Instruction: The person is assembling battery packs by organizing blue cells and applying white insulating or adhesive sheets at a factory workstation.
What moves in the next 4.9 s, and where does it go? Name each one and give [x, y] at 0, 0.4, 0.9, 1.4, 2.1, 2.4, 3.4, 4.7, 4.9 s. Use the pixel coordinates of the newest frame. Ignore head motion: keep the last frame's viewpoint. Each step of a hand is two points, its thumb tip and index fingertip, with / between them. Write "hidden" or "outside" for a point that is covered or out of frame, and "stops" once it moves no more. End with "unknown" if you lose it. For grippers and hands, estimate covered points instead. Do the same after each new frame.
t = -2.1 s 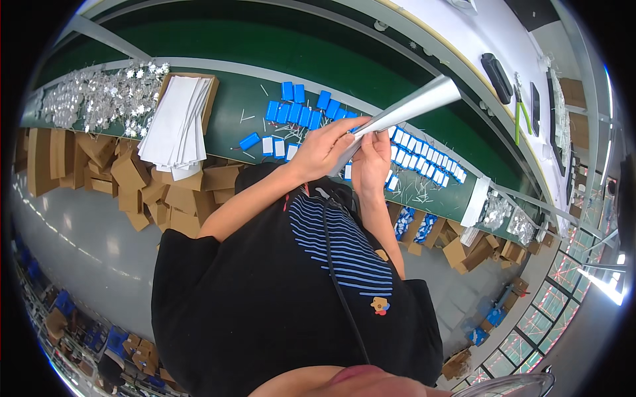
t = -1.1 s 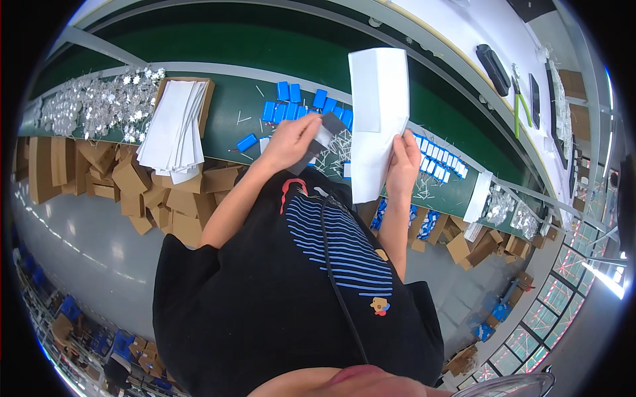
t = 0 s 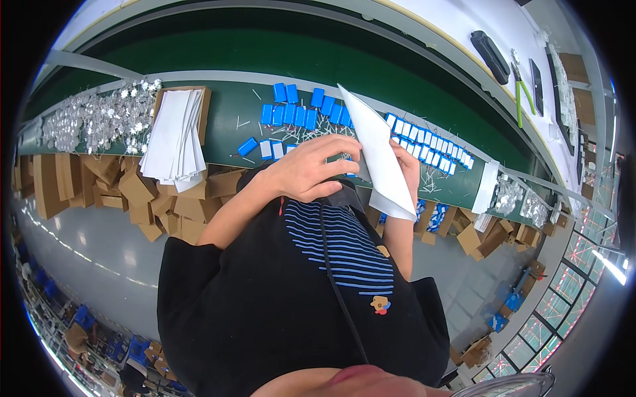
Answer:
large white backing sheet: [380, 154] [397, 160] [421, 157] [414, 182] stops
zigzag strip of gray-white adhesive pads: [340, 195] [301, 180] [240, 142] [246, 142] [249, 140] [233, 156] [233, 150] [236, 161] [216, 163]
long strip of gray-white adhesive pads: [355, 161] [348, 154] [302, 120] [300, 113] [301, 115] [282, 119] [280, 119] [273, 126] [247, 124]
small white adhesive pad: hidden hidden hidden hidden hidden hidden [315, 140] [316, 128] [317, 124]
small white adhesive pad: hidden hidden hidden hidden hidden hidden [296, 145] [287, 154] [264, 149]
left hand: [341, 181]/[356, 170] [305, 163]/[330, 159] [239, 127]/[260, 105] [263, 122]/[270, 107] [250, 128]/[274, 107] [235, 139]/[256, 116] [233, 132]/[255, 110] [233, 140]/[254, 119] [211, 152]/[227, 123]
right hand: [382, 156]/[379, 144] [409, 155]/[407, 146] [426, 172]/[423, 165] [423, 188]/[426, 188] [339, 105]/[339, 87] [311, 120]/[314, 115] [314, 150]/[315, 144] [319, 140]/[321, 140] [320, 132]/[319, 133]

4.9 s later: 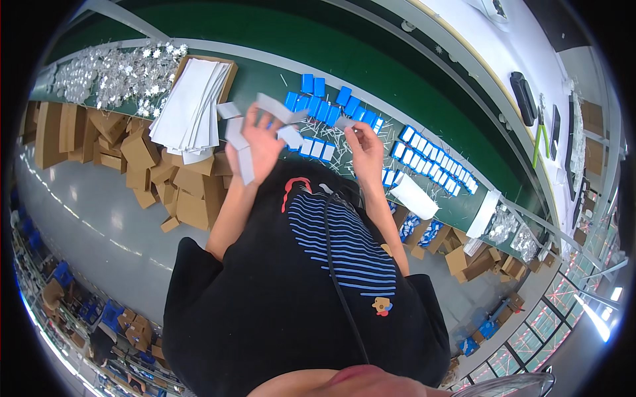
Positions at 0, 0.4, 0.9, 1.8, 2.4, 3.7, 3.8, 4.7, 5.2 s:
zigzag strip of gray-white adhesive pads: [237, 141] [187, 178] [200, 200] [208, 191] [215, 168] [241, 157] [242, 155] [243, 145] [244, 139]
long strip of gray-white adhesive pads: [277, 108] [200, 137] [210, 164] [220, 158] [236, 142] [269, 140] [270, 139] [272, 131] [275, 127]
small white adhesive pad: [345, 123] [309, 131] [287, 131] [270, 118] [350, 157] [363, 200] [366, 194] [352, 182] [342, 180]
small white adhesive pad: [290, 137] [221, 154] [229, 179] [237, 176] [246, 164] [270, 162] [271, 162] [271, 153] [271, 149]
left hand: [235, 128]/[257, 102] [183, 167]/[191, 140] [195, 190]/[200, 168] [202, 180]/[207, 161] [214, 158]/[224, 142] [242, 143]/[259, 135] [243, 144]/[258, 135] [245, 133]/[262, 125] [251, 126]/[263, 121]
right hand: [346, 131]/[345, 132] [312, 141]/[312, 137] [285, 135]/[286, 129] [276, 146]/[278, 124] [341, 171]/[356, 159] [350, 195]/[367, 200] [354, 194]/[368, 198] [343, 184]/[356, 183] [336, 185]/[349, 182]

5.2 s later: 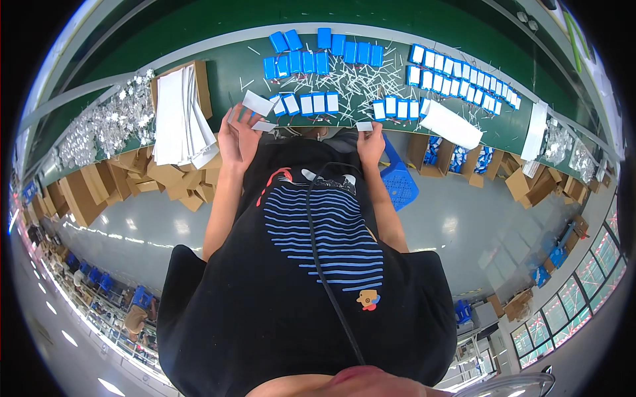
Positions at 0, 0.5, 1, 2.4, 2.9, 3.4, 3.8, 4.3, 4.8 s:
zigzag strip of gray-white adhesive pads: [233, 129] [234, 130] [241, 127] [239, 128] [224, 157] [227, 172] [226, 162] [228, 159] [231, 155]
long strip of gray-white adhesive pads: [258, 103] [255, 105] [261, 104] [259, 105] [234, 131] [234, 146] [234, 138] [238, 134] [244, 130]
small white adhesive pad: [365, 126] [386, 132] [386, 132] [388, 134] [378, 73] [378, 60] stops
small white adhesive pad: [264, 126] [262, 128] [268, 127] [266, 127] [248, 152] [251, 162] [249, 155] [253, 154] [257, 150]
left hand: [233, 114]/[245, 103] [230, 116]/[242, 105] [238, 114]/[247, 104] [235, 116]/[246, 105] [218, 147]/[225, 136] [221, 162]/[226, 151] [219, 154]/[225, 142] [222, 150]/[229, 138] [227, 145]/[233, 138]
right hand: [360, 133]/[372, 126] [374, 129]/[388, 131] [373, 129]/[389, 130] [382, 137]/[388, 136] [387, 73]/[388, 71] [385, 56]/[383, 55] [383, 56]/[383, 55] [384, 56]/[383, 55] [381, 58]/[378, 48]

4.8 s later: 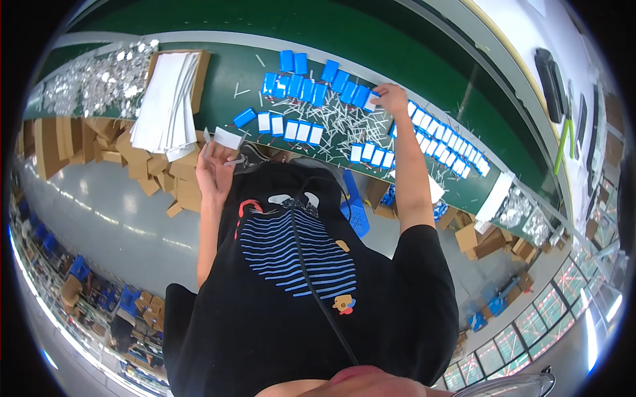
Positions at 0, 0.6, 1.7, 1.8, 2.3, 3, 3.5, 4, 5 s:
zigzag strip of gray-white adhesive pads: [209, 159] [239, 145] [222, 143] [220, 142] [223, 137] [251, 137] [267, 145] [258, 145] [244, 157]
long strip of gray-white adhesive pads: [228, 138] [272, 120] [241, 120] [239, 120] [242, 117] [278, 109] [284, 108] [265, 108] [244, 122]
small white adhesive pad: hidden hidden hidden hidden hidden [284, 113] [306, 106] [312, 94] [341, 82]
small white adhesive pad: [235, 162] [271, 149] [248, 147] [245, 145] [248, 143] [276, 138] [307, 121] [289, 114] [270, 127]
left hand: [207, 148]/[215, 142] [246, 122]/[259, 117] [219, 133]/[229, 124] [217, 133]/[227, 123] [218, 129]/[230, 117] [251, 115]/[264, 106] [270, 109]/[289, 106] [252, 114]/[265, 102] [231, 126]/[249, 120]
right hand: [374, 102]/[375, 91] [307, 129]/[309, 111] [366, 94]/[367, 91] [364, 96]/[363, 93] [364, 96]/[365, 93] [329, 95]/[328, 90] [317, 115]/[320, 111] [319, 103]/[324, 102] [347, 80]/[353, 79]

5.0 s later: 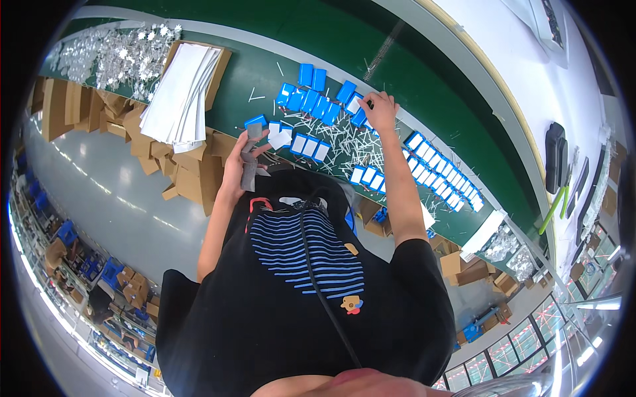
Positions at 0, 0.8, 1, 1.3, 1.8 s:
zigzag strip of gray-white adhesive pads: [249, 165] [263, 159] [267, 160] [275, 156] [252, 162]
long strip of gray-white adhesive pads: [254, 131] [278, 124] [284, 127] [292, 122] [259, 125]
small white adhesive pad: [279, 140] [298, 141] [305, 145] [310, 158] [370, 119]
left hand: [242, 134]/[260, 129] [266, 128]/[280, 122] [275, 129]/[289, 124] [276, 126]/[291, 123] [248, 133]/[265, 126]
right hand: [360, 101]/[366, 101] [311, 138]/[313, 134] [326, 138]/[329, 135] [311, 156]/[311, 155] [376, 119]/[375, 112]

